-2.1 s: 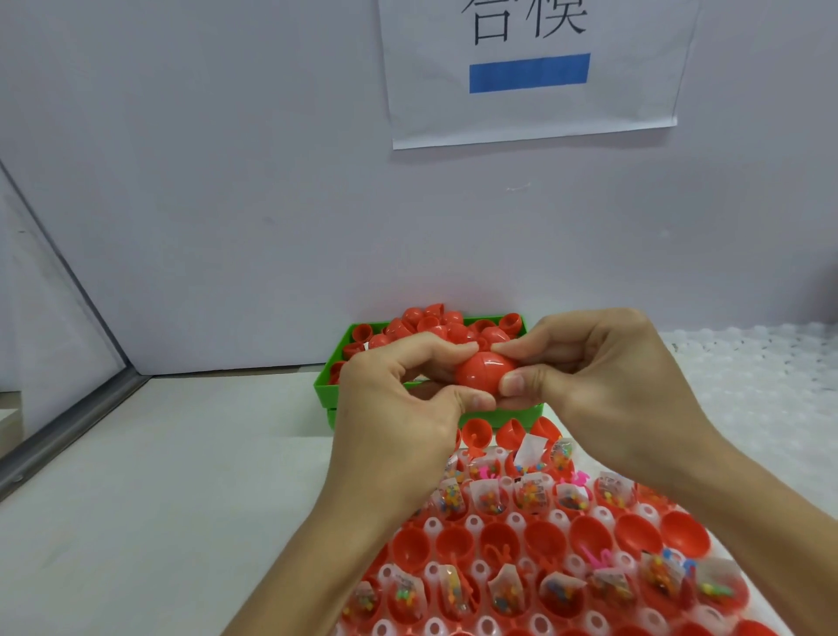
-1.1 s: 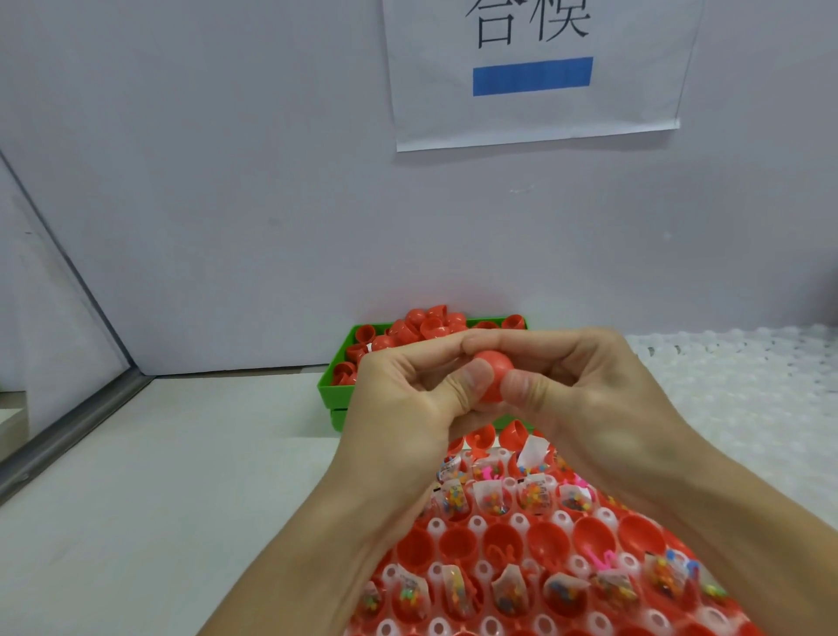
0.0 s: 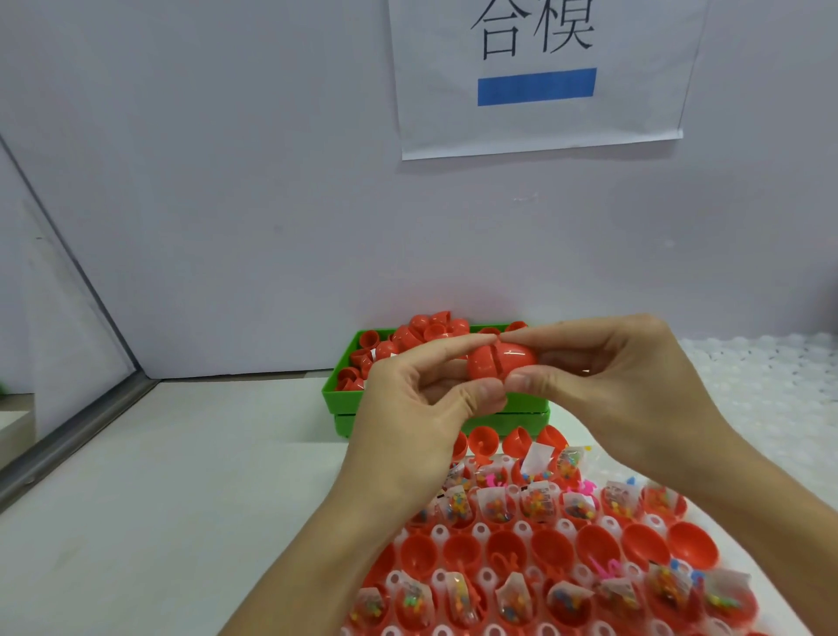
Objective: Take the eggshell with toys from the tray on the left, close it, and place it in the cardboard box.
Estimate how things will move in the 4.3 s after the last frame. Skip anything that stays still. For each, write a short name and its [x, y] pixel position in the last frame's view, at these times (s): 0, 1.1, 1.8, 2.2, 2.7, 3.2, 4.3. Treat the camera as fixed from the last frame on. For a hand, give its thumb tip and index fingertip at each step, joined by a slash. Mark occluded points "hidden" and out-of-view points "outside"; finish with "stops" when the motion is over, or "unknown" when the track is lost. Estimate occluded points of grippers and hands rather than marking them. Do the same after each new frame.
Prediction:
red plastic eggshell with toys: [500, 363] [501, 379] [496, 367] [501, 377] [478, 367] [491, 360] [496, 363]
left hand: [506, 386]/[508, 333] [505, 393]/[525, 343] [530, 388]/[523, 346] [510, 388]/[513, 342] [474, 353]/[498, 319] [495, 377]/[495, 338] [485, 363]/[491, 317]
right hand: [513, 387]/[495, 344] [508, 381]/[494, 365] [493, 370]/[461, 352] [496, 383]/[462, 350] [492, 399]/[460, 342] [499, 381]/[492, 335] [501, 381]/[495, 342]

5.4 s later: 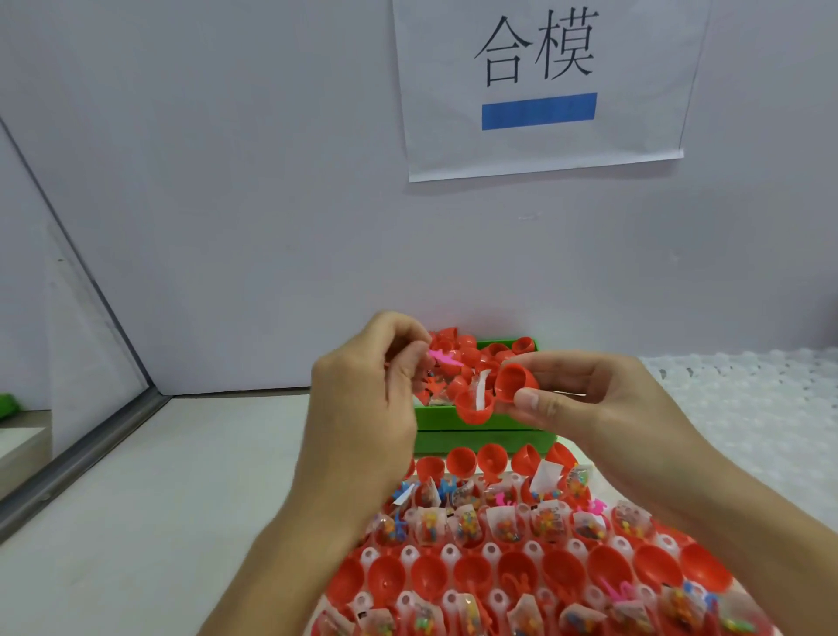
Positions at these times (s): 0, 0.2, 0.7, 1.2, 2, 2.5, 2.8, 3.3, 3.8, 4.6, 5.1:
red plastic eggshell with toys: [494, 392] [497, 389] [490, 397] [509, 371] [514, 379] [511, 379] [510, 383] [497, 393] [504, 394] [502, 384] [508, 384]
small pink toy: [445, 358] [437, 377] [468, 407] [486, 364] hidden hidden hidden hidden hidden hidden hidden
left hand: [418, 340]/[433, 350] [408, 354]/[428, 367] [460, 379]/[471, 385] [494, 376]/[498, 360] [505, 396]/[509, 352] [516, 411]/[509, 348] [521, 403]/[514, 351] [519, 407]/[514, 369] [507, 386]/[528, 365] [477, 362]/[502, 362] [505, 386]/[508, 355]
right hand: [512, 401]/[500, 370] [529, 399]/[502, 364] [505, 404]/[494, 374] [535, 378]/[512, 349] [517, 393]/[502, 352] [516, 393]/[505, 360] [516, 397]/[505, 361] [481, 410]/[468, 378] [503, 409]/[472, 365] [512, 401]/[486, 362] [506, 408]/[502, 368]

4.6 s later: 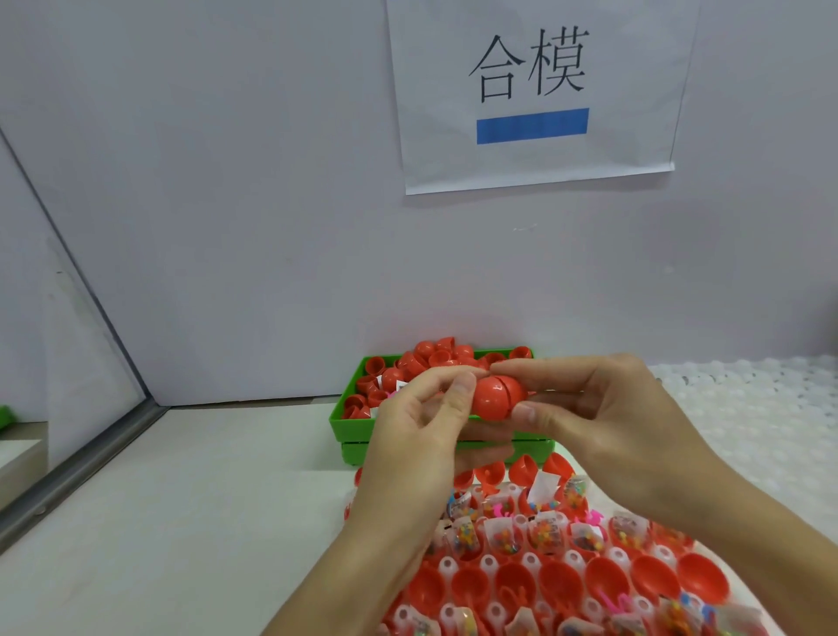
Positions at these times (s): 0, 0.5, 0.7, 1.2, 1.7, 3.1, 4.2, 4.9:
red plastic eggshell with toys: [498, 396] [503, 396] [509, 398] [505, 397] [502, 405] [494, 398] [503, 392] [435, 313]
left hand: [473, 374]/[498, 374] [501, 398]/[503, 367] [504, 405]/[504, 364] [513, 405]/[518, 367] [525, 422]/[513, 376] [507, 385]/[528, 382] [520, 407]/[519, 400] [432, 325]/[436, 306]
right hand: [507, 412]/[481, 375] [502, 420]/[497, 380] [507, 412]/[497, 379] [507, 408]/[495, 380] [488, 411]/[475, 388] [490, 428]/[491, 393] [524, 363]/[476, 394] [446, 312]/[435, 308]

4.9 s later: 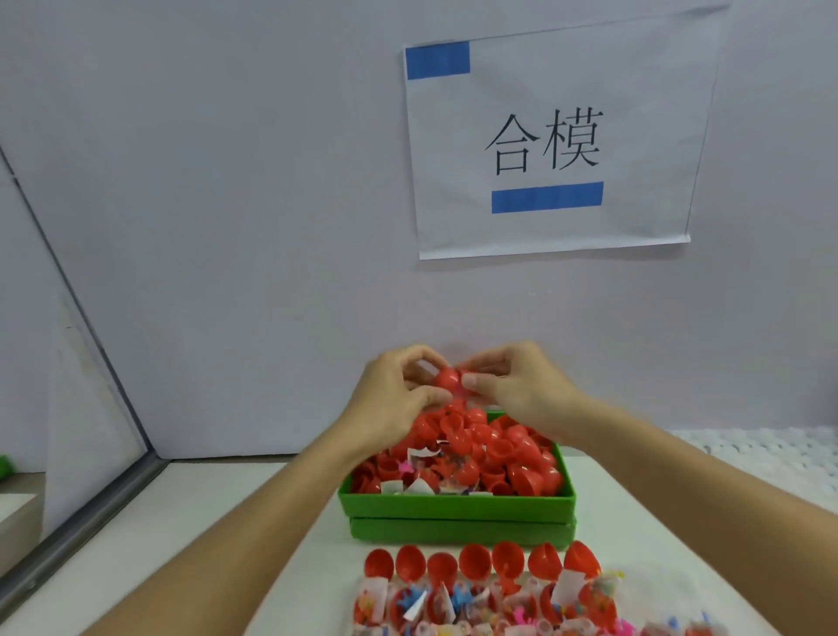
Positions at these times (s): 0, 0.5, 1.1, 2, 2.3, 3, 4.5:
red plastic eggshell with toys: [449, 384] [467, 388] hidden hidden hidden hidden hidden
red plastic eggshell with toys: [591, 584] [591, 584] [591, 584] [606, 569] [596, 561] [509, 575] [528, 582]
left hand: [446, 397]/[451, 378] [412, 382]/[449, 381] [451, 457]/[476, 432] outside [386, 609]/outside [530, 593]/[518, 579] [497, 538]/[535, 550]
right hand: [461, 383]/[449, 378] [483, 387]/[457, 389] [523, 408]/[495, 371] [593, 536]/[591, 556] [594, 531]/[619, 565] [538, 549]/[513, 554] [516, 575]/[518, 548]

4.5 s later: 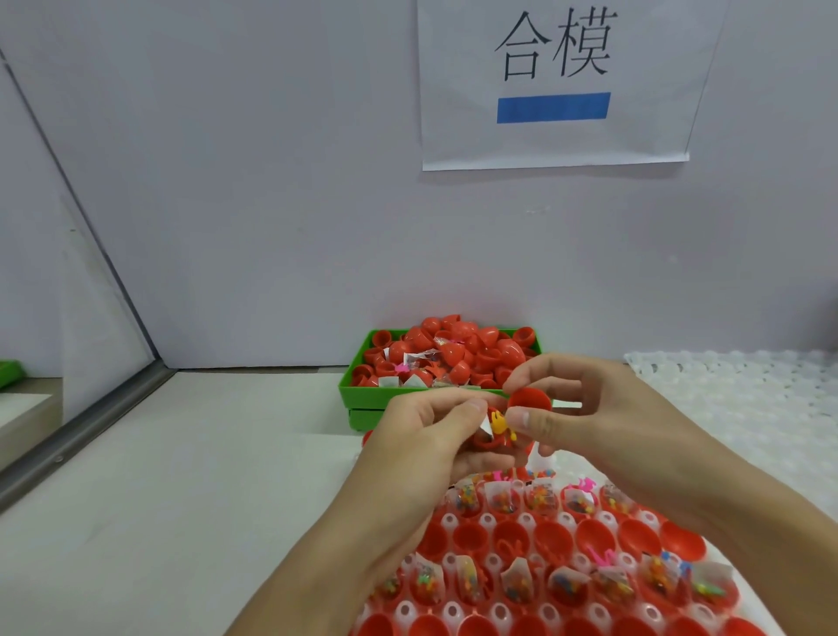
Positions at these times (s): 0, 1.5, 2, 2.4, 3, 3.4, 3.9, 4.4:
red plastic eggshell with toys: [508, 418] [516, 386] [513, 390] [503, 401] [502, 404] [498, 406] [492, 411] [495, 413]
left hand: [483, 395]/[516, 403] [527, 417]/[505, 372] [520, 417]/[509, 373] [529, 429]/[512, 379] [504, 432]/[504, 373] [505, 429]/[497, 372] [489, 426]/[493, 376] [480, 420]/[493, 375]
right hand: [498, 414]/[501, 396] [541, 408]/[523, 362] [522, 410]/[516, 372] [507, 425]/[496, 378] [513, 417]/[500, 379] [508, 419]/[506, 393] [505, 422]/[501, 395] [505, 425]/[499, 392]

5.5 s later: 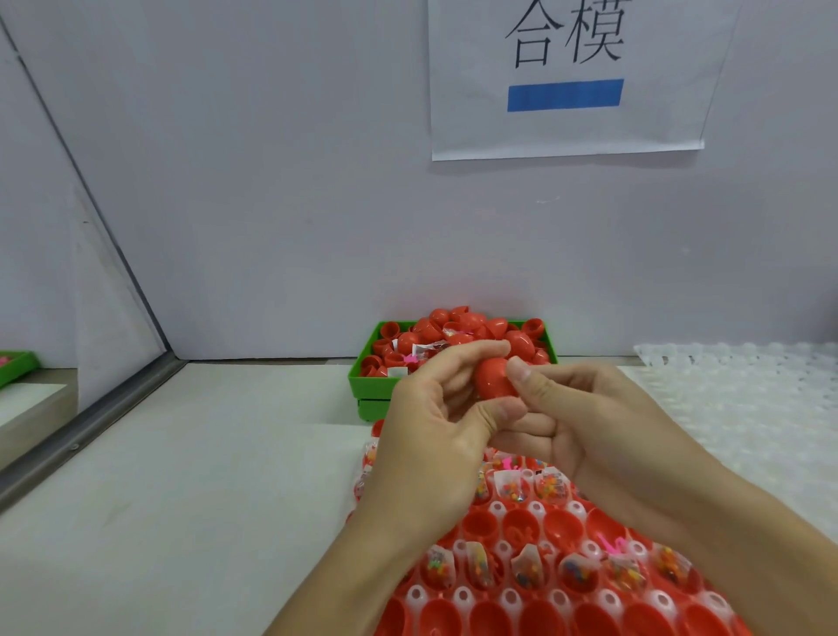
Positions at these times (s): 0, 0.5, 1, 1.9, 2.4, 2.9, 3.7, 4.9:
left hand: [513, 404]/[515, 351] [508, 415]/[530, 362] [519, 396]/[521, 366] [514, 381]/[525, 343] [520, 384]/[524, 354] [518, 400]/[514, 368] [512, 394]/[507, 366] [501, 354]/[500, 386]
right hand: [505, 365]/[469, 396] [504, 376]/[469, 409] [511, 341]/[495, 401] [529, 377]/[482, 365] [536, 338]/[494, 389] [522, 384]/[514, 366] [479, 390]/[470, 371] [499, 366]/[471, 382]

